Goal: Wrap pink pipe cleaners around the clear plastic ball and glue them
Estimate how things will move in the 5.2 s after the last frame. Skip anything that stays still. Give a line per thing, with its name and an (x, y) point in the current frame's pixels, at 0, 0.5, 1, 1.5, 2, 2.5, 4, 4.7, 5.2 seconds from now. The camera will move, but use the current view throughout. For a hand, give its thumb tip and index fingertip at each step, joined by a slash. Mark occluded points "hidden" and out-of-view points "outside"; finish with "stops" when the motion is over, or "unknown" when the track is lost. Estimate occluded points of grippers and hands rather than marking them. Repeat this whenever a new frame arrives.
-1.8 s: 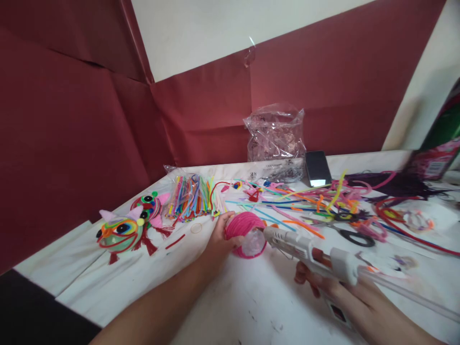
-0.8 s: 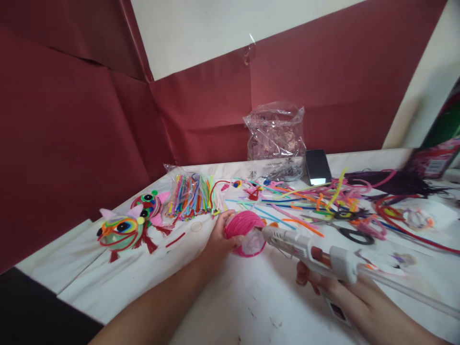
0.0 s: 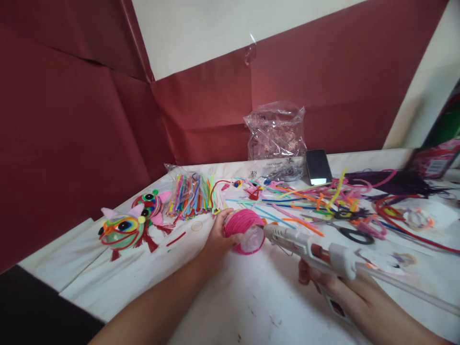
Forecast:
clear plastic ball wrapped in pink pipe cleaners: (245, 232) (246, 233) (245, 232) (245, 232) (246, 233) (243, 231) (246, 235) (252, 244) (253, 245)
white hot glue gun: (315, 254) (316, 257) (317, 255) (317, 255) (317, 256) (317, 254) hidden (417, 286) (417, 286)
left hand: (245, 235)/(233, 212) (246, 237)/(235, 212) (244, 236)/(233, 212) (246, 236)/(234, 212) (248, 237)/(235, 212) (243, 235)/(231, 211) (243, 237)/(235, 215) (258, 258)/(244, 220) (259, 263)/(245, 221)

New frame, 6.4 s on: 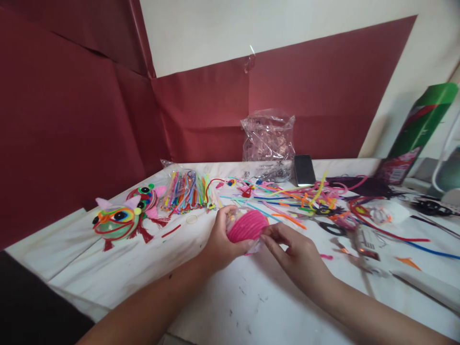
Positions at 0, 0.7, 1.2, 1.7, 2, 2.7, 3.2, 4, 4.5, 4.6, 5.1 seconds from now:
clear plastic ball wrapped in pink pipe cleaners: (247, 230) (248, 233) (249, 234) (244, 229) (242, 227) (246, 232) (243, 228) (237, 226) (232, 216) stops
left hand: (254, 243)/(237, 210) (254, 244)/(238, 214) (253, 243)/(237, 213) (238, 223)/(231, 211) (233, 216)/(230, 211) (238, 218)/(231, 218) (234, 213)/(230, 214) (224, 209)/(242, 213) (224, 204)/(227, 202) (225, 205)/(225, 203) (228, 206)/(227, 201)
right hand: (265, 236)/(265, 240) (263, 240)/(263, 243) (263, 241)/(262, 245) (266, 232)/(265, 228) (256, 239)/(257, 216) (253, 245)/(257, 220) (256, 234)/(257, 215) (264, 241)/(248, 223) (283, 211)/(287, 220) (306, 189)/(309, 198) (397, 203)/(394, 196)

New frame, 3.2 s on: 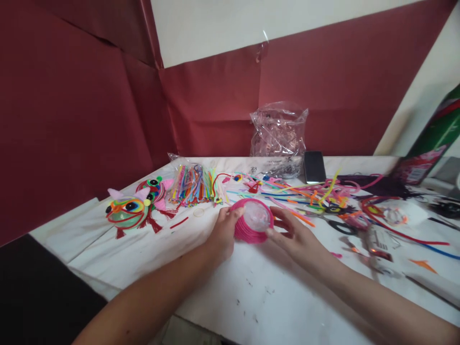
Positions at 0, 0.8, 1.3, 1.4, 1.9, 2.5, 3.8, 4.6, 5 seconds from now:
clear plastic ball wrapped in pink pipe cleaners: (252, 221) (245, 220) (239, 210) (238, 211) (241, 212) (243, 214) (243, 216) (244, 218) (252, 232)
long pink pipe cleaner: hidden hidden hidden hidden hidden hidden (344, 157) (339, 172) (287, 167)
left hand: (242, 207)/(238, 208) (232, 203)/(250, 207) (232, 197)/(235, 196) (233, 198)/(233, 196) (236, 199)/(234, 195) (239, 201)/(235, 197) (238, 204)/(236, 198) (241, 207)/(239, 199) (246, 226)/(252, 209)
right hand: (265, 228)/(266, 210) (272, 236)/(257, 217) (295, 206)/(299, 216) (321, 185)/(323, 194) (416, 202)/(413, 195) (337, 187)/(337, 183) (366, 140)/(371, 136) (357, 131)/(363, 125) (294, 159)/(296, 168)

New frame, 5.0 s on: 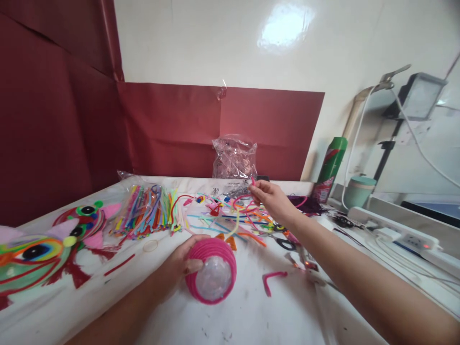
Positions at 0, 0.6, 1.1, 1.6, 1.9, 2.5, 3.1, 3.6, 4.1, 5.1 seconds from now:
clear plastic ball wrapped in pink pipe cleaners: (211, 270) (218, 301) (224, 307) (214, 287) (215, 284) (211, 272) (215, 277) (213, 277) (210, 270) (207, 276)
long pink pipe cleaner: (243, 196) (215, 239) (213, 253) (195, 245) (195, 241) (213, 217) (211, 223) (239, 250) (247, 248) (246, 230)
left hand: (204, 265)/(212, 241) (210, 299)/(227, 263) (218, 333)/(232, 263) (215, 301)/(219, 254) (214, 298)/(217, 252) (214, 282)/(211, 241) (215, 301)/(220, 245) (212, 300)/(218, 244) (209, 290)/(212, 239) (204, 289)/(212, 243)
right hand: (248, 189)/(250, 197) (222, 223)/(225, 232) (230, 225)/(234, 234) (244, 208)/(246, 222) (267, 188)/(272, 201) (273, 202)/(277, 196) (222, 243)/(219, 250) (221, 244)/(221, 250) (239, 229)/(241, 238) (267, 226)/(267, 233)

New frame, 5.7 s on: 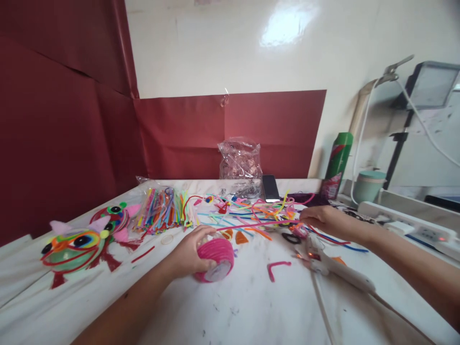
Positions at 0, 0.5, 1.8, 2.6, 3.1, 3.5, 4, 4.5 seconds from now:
clear plastic ball wrapped in pink pipe cleaners: (214, 259) (213, 256) (219, 266) (219, 262) (212, 252) (211, 240) (212, 240) (220, 243)
white hot glue gun: (320, 260) (320, 260) (320, 260) (320, 260) (320, 260) (320, 260) (336, 238) (283, 219)
long pink pipe cleaner: (259, 224) (265, 225) (272, 265) (259, 265) (268, 227) (269, 237) stops
left hand: (213, 265)/(218, 232) (215, 261)/(216, 232) (220, 280)/(225, 236) (219, 278)/(225, 233) (211, 258)/(213, 227) (206, 235)/(207, 220) (209, 235)/(208, 221) (214, 242)/(211, 226)
right hand: (299, 218)/(303, 227) (318, 220)/(317, 231) (225, 230)/(225, 236) (226, 229)/(228, 236) (245, 202)/(248, 210) (310, 236)/(314, 240) (340, 255)/(334, 247) (284, 238)/(276, 246)

